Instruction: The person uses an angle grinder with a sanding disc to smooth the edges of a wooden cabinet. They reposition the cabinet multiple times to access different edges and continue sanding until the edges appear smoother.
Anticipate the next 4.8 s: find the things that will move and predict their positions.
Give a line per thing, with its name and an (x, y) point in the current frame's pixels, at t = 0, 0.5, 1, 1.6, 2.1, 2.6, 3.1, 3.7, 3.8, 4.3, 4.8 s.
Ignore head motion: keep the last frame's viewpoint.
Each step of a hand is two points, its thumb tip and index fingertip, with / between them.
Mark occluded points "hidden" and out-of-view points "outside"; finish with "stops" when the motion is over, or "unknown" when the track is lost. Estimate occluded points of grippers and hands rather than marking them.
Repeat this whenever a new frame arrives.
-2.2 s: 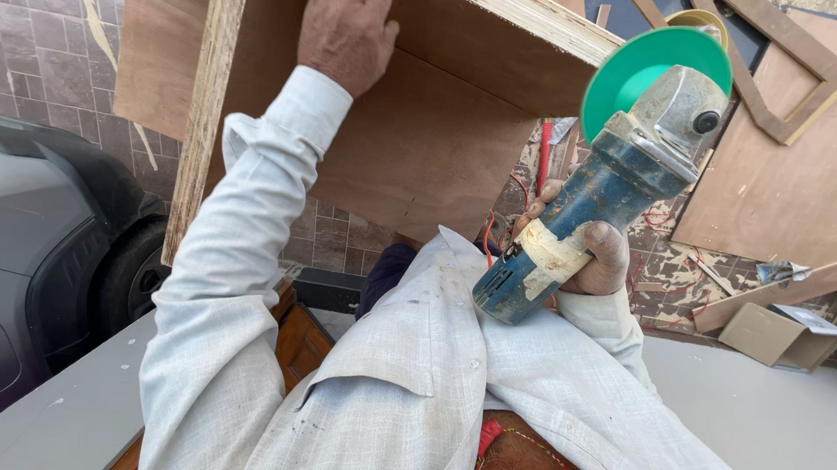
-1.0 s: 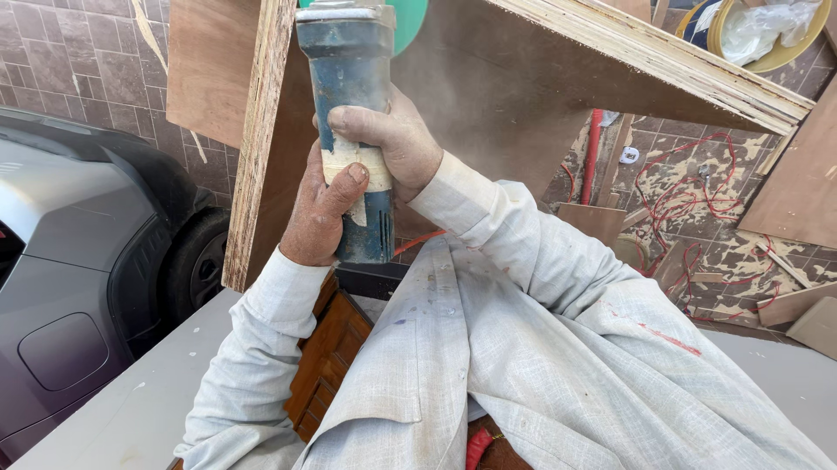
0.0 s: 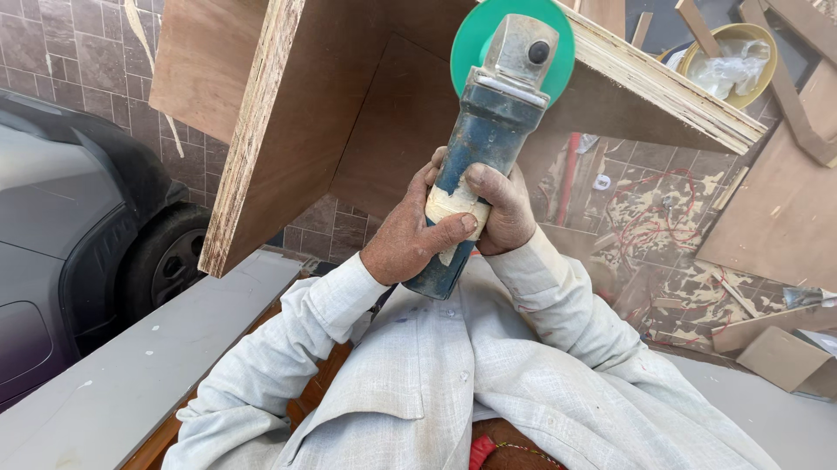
blue angle grinder with green disc: (487, 141) (360, 103) (496, 152) (476, 139) (496, 154) (580, 200) (523, 163) (540, 143) (529, 132) (428, 92) (371, 88)
left hand: (463, 218)/(436, 158) (359, 161)/(361, 120) (475, 234)/(447, 169) (455, 211)/(438, 159) (471, 231)/(453, 176) (546, 270)/(516, 192) (508, 227)/(486, 172) (528, 206)/(495, 144) (511, 197)/(483, 141) (425, 148)/(406, 104) (375, 133)/(368, 94)
right hand: (475, 170)/(448, 146) (349, 105)/(338, 87) (488, 185)/(457, 163) (465, 161)/(439, 139) (488, 183)/(459, 157) (578, 226)/(549, 189) (530, 179)/(503, 149) (550, 154)/(512, 131) (535, 144)/(500, 121) (426, 92)/(400, 81) (365, 79)/(348, 66)

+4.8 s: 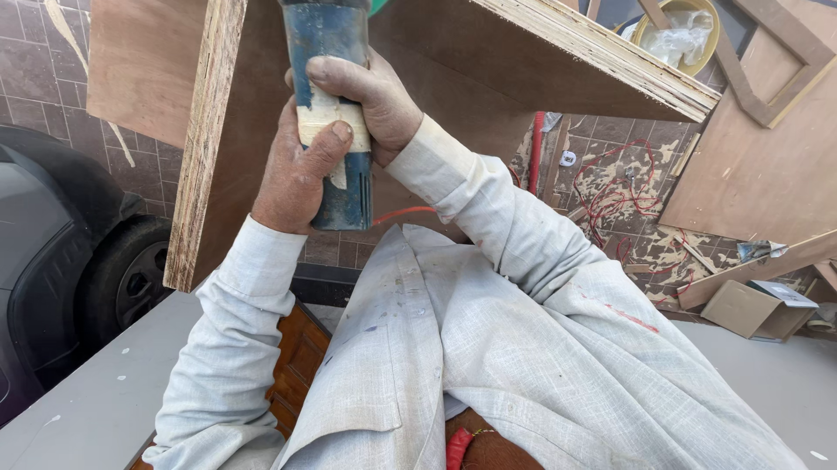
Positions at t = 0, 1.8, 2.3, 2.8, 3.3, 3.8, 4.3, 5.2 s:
blue angle grinder with green disc: (331, 78) (510, 184) (489, 202) (413, 118) outside outside (199, 11) (329, 49)
plywood cabinet: (418, 78) (418, 78) (382, 71) (336, 62) stops
left hand: (341, 125)/(328, 84) (422, 134)/(407, 70) unknown
right hand: (324, 70)/(304, 56) (494, 222)/(486, 170) (478, 239)/(471, 185) (402, 154)/(395, 104) outside outside outside (321, 41)/(306, 23)

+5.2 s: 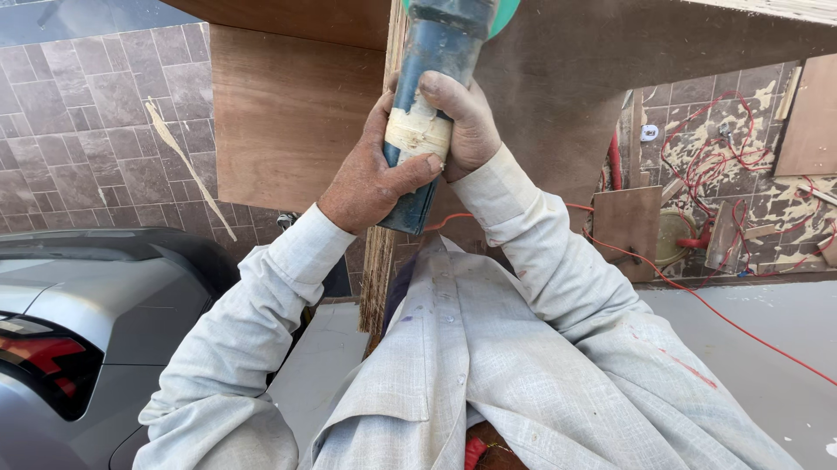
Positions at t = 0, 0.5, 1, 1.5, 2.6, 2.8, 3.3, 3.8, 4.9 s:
blue angle grinder with green disc: (434, 85) (463, 63) (303, 59) (248, 78) (446, 66) (495, 58) (315, 50) (209, 85) (445, 81)
left hand: (434, 163)/(400, 89) (463, 149)/(422, 77) (325, 102)/(287, 45) (266, 109)/(251, 71) (458, 149)/(417, 85) (500, 147)/(455, 78) (341, 93)/(304, 42) (210, 73)/(191, 37) (456, 151)/(418, 87)
right hand: (433, 79)/(408, 69) (468, 64)/(434, 61) (293, 16)/(280, 15) (219, 39)/(215, 43) (449, 67)/(419, 68) (500, 63)/(465, 62) (302, 9)/(288, 20) unknown

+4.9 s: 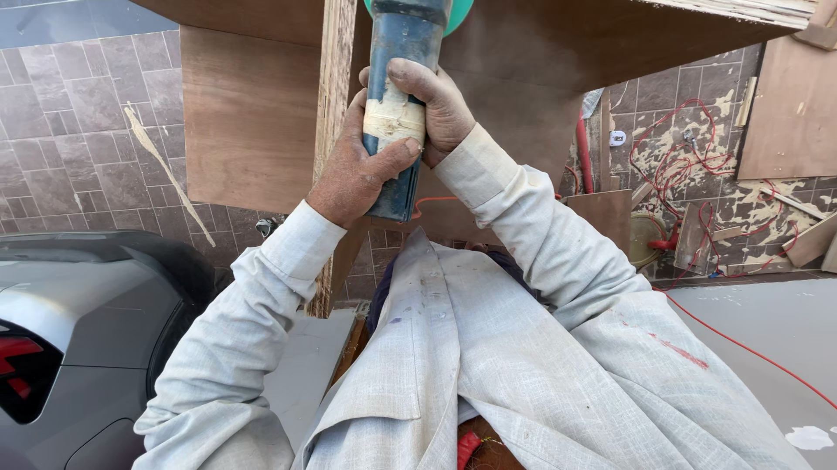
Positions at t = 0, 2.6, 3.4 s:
blue angle grinder with green disc: (403, 78) (525, 120) (271, 97)
plywood cabinet: (477, 85) (409, 116) (417, 85)
left hand: (413, 144)/(380, 85) (397, 67)/(389, 42) (287, 143)/(273, 104)
right hand: (399, 64)/(376, 65) (520, 158)/(495, 111) (250, 84)/(251, 69)

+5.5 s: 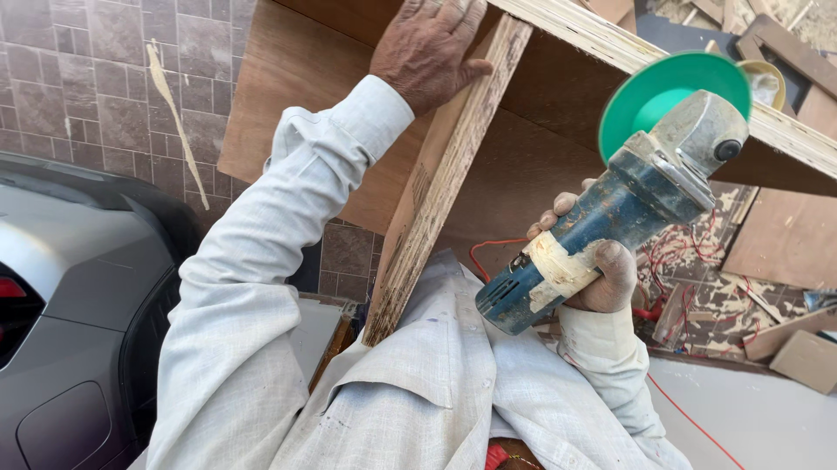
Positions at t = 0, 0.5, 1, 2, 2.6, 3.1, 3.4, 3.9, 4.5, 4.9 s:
blue angle grinder with green disc: (615, 209) (634, 184) (594, 119) (436, 211) (442, 175) (444, 165) (447, 164) (443, 162) (438, 163) (424, 164)
plywood cabinet: (497, 137) (506, 133) (515, 128) stops
right hand: (606, 246)/(592, 187) (632, 228)/(608, 178) (602, 152)/(566, 112) (433, 209)/(405, 190) (443, 134)/(412, 133) (444, 121)/(412, 119) (449, 127)/(415, 123) (442, 127)/(409, 124) (438, 128)/(406, 122) (421, 140)/(392, 131)

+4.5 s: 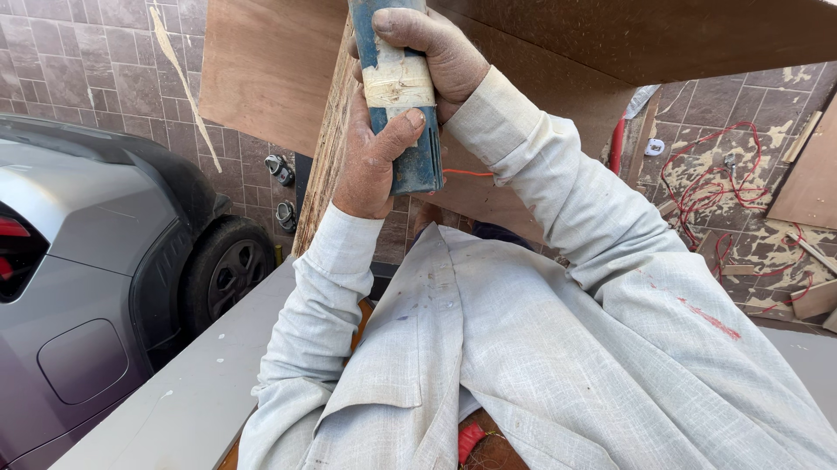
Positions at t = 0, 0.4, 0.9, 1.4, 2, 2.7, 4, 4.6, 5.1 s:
blue angle grinder with green disc: (396, 76) (381, 78) (401, 64) (393, 68) (400, 79) (420, 112) (438, 92) (456, 125) (434, 213)
left hand: (413, 118)/(391, 72) (404, 131)/(384, 82) (419, 102)/(404, 63) (411, 117)/(390, 71) (417, 121)/(394, 74) (454, 161)/(419, 114) (461, 131)/(428, 91) (488, 161)/(427, 117) (473, 278)/(428, 216)
right hand: (385, 28)/(360, 31) (369, 45)/(349, 45) (392, 9)/(367, 17) (382, 25)/(359, 32) (386, 26)/(364, 38) (412, 81)/(387, 87) (428, 42)/(400, 58) (445, 69)/(424, 93) (428, 207)/(407, 198)

